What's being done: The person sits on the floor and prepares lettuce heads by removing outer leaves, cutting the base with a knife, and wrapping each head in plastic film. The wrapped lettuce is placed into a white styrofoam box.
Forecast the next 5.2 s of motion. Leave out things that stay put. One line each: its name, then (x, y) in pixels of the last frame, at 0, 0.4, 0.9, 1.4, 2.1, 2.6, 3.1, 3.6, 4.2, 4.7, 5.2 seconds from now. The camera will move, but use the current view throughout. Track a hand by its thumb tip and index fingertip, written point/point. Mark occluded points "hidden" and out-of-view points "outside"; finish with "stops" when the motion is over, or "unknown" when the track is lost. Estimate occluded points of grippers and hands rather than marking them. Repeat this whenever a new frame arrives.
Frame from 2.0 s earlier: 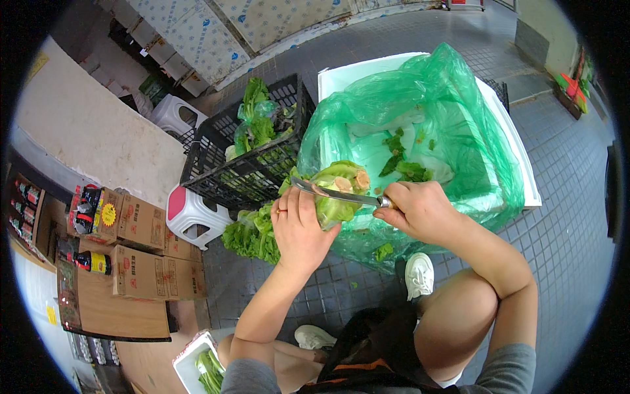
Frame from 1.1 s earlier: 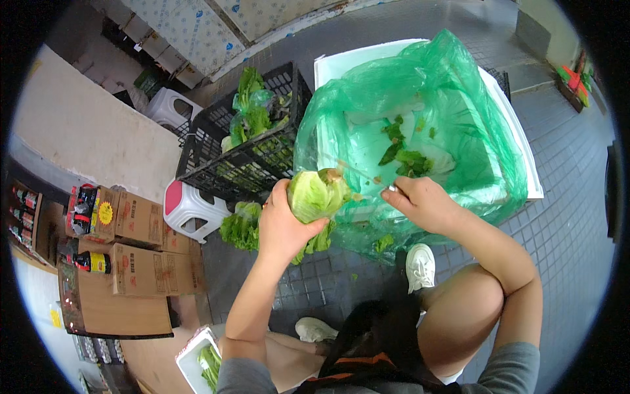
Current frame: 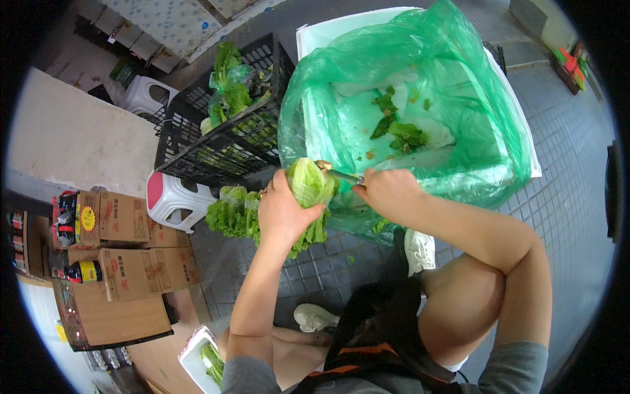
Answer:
curved knife: (345, 176) (345, 161) hidden hidden (369, 128) (389, 140) (390, 148) (322, 204) (342, 187) (424, 115) (343, 188)
film-wrapped lettuce bundle: (308, 192) (305, 199) (162, 344) outside hidden hidden hidden hidden hidden hidden hidden
film-wrapped lettuce bundle: hidden hidden (289, 200) (289, 200) (289, 200) (289, 200) (303, 205) (268, 241) (330, 220) (333, 215) (318, 204)
left hand: (317, 205)/(283, 172) (313, 214)/(278, 177) (185, 357)/(142, 352) outside (214, 391)/(204, 393) (274, 191)/(267, 187) (303, 195)/(286, 183) (260, 245)/(251, 202) (326, 227)/(318, 173) (324, 222)/(311, 163) (309, 201)/(288, 157)
right hand: (356, 192)/(376, 188) (359, 171)/(378, 183) (402, 145)/(395, 136) (380, 115)/(401, 125) (384, 138)/(402, 149) (398, 157)/(404, 173) (393, 169)/(401, 184) (347, 215)/(361, 202) (373, 204)/(393, 187) (423, 139)/(437, 142) (377, 204)/(398, 185)

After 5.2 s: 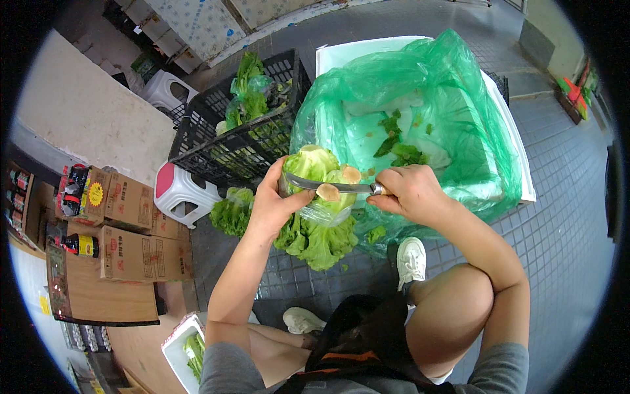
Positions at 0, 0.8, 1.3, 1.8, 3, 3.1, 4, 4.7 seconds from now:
curved knife: (344, 187) hidden hidden hidden (416, 156) (416, 156) (344, 200) (391, 158)
film-wrapped lettuce bundle: (320, 202) (208, 239) outside outside hidden hidden hidden hidden
film-wrapped lettuce bundle: (256, 217) (256, 217) (256, 217) (256, 217) (279, 225) (280, 226) (317, 227) (349, 213)
left hand: (313, 195)/(299, 157) (195, 266)/(156, 230) outside outside (279, 216)/(259, 211) (281, 217)/(260, 212) (304, 231)/(289, 184) (330, 222)/(318, 174)
right hand: (371, 203)/(392, 189) (428, 162)/(427, 158) (449, 129)/(449, 125) (449, 143)/(451, 136) (427, 173)/(430, 166) (426, 173)/(429, 166) (371, 211)/(386, 195) (409, 162)/(420, 154)

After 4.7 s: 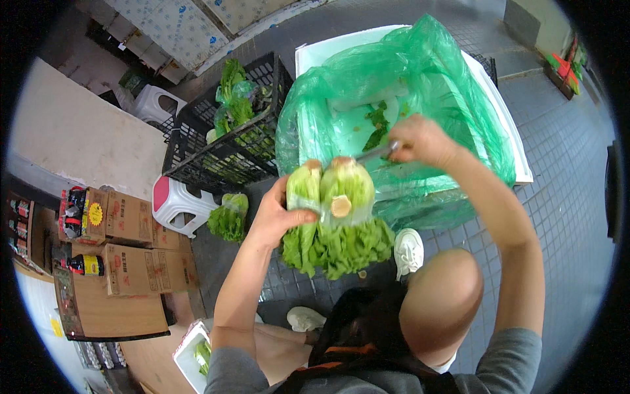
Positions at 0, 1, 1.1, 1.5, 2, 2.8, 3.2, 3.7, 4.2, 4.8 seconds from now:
curved knife: (374, 153) (343, 209) (341, 204) hidden hidden hidden hidden (465, 129) (395, 153) (359, 187)
film-wrapped lettuce bundle: (335, 212) (337, 235) (336, 232) (320, 232) outside outside hidden hidden hidden hidden
film-wrapped lettuce bundle: (229, 217) (229, 217) (229, 217) (229, 217) (229, 217) (229, 217) (229, 217) (221, 219) (238, 231) (289, 237)
left hand: (315, 222)/(302, 175) (315, 247)/(322, 190) (317, 245)/(320, 187) (304, 256)/(299, 193) outside (235, 389)/(232, 392) (247, 230)/(232, 214) (240, 216)/(223, 204) (231, 240)/(226, 204) (284, 242)/(274, 183)
right hand: (393, 155)/(404, 146) (376, 203)/(384, 176) (374, 196)/(382, 171) (416, 157)/(428, 157) (439, 133)/(437, 128) (445, 135)/(450, 127) (459, 144)/(464, 146) (472, 153)/(474, 152) (404, 165)/(405, 151) (395, 194)/(404, 180)

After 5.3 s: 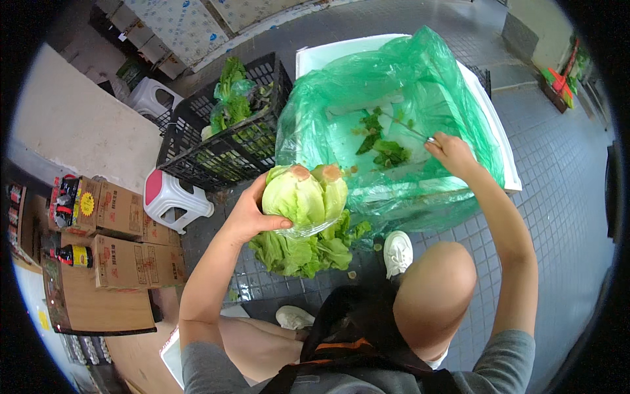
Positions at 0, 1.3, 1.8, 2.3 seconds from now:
curved knife: (413, 131) (330, 180) (329, 174) (414, 114)
film-wrapped lettuce bundle: (305, 215) (323, 210) (330, 207) (326, 201)
left hand: (294, 224)/(290, 172) (318, 220)/(309, 173) (327, 215)/(314, 167) (323, 220)/(293, 165)
right hand: (426, 149)/(436, 148) (357, 207)/(374, 183) (358, 201)/(377, 176) (411, 133)/(428, 130)

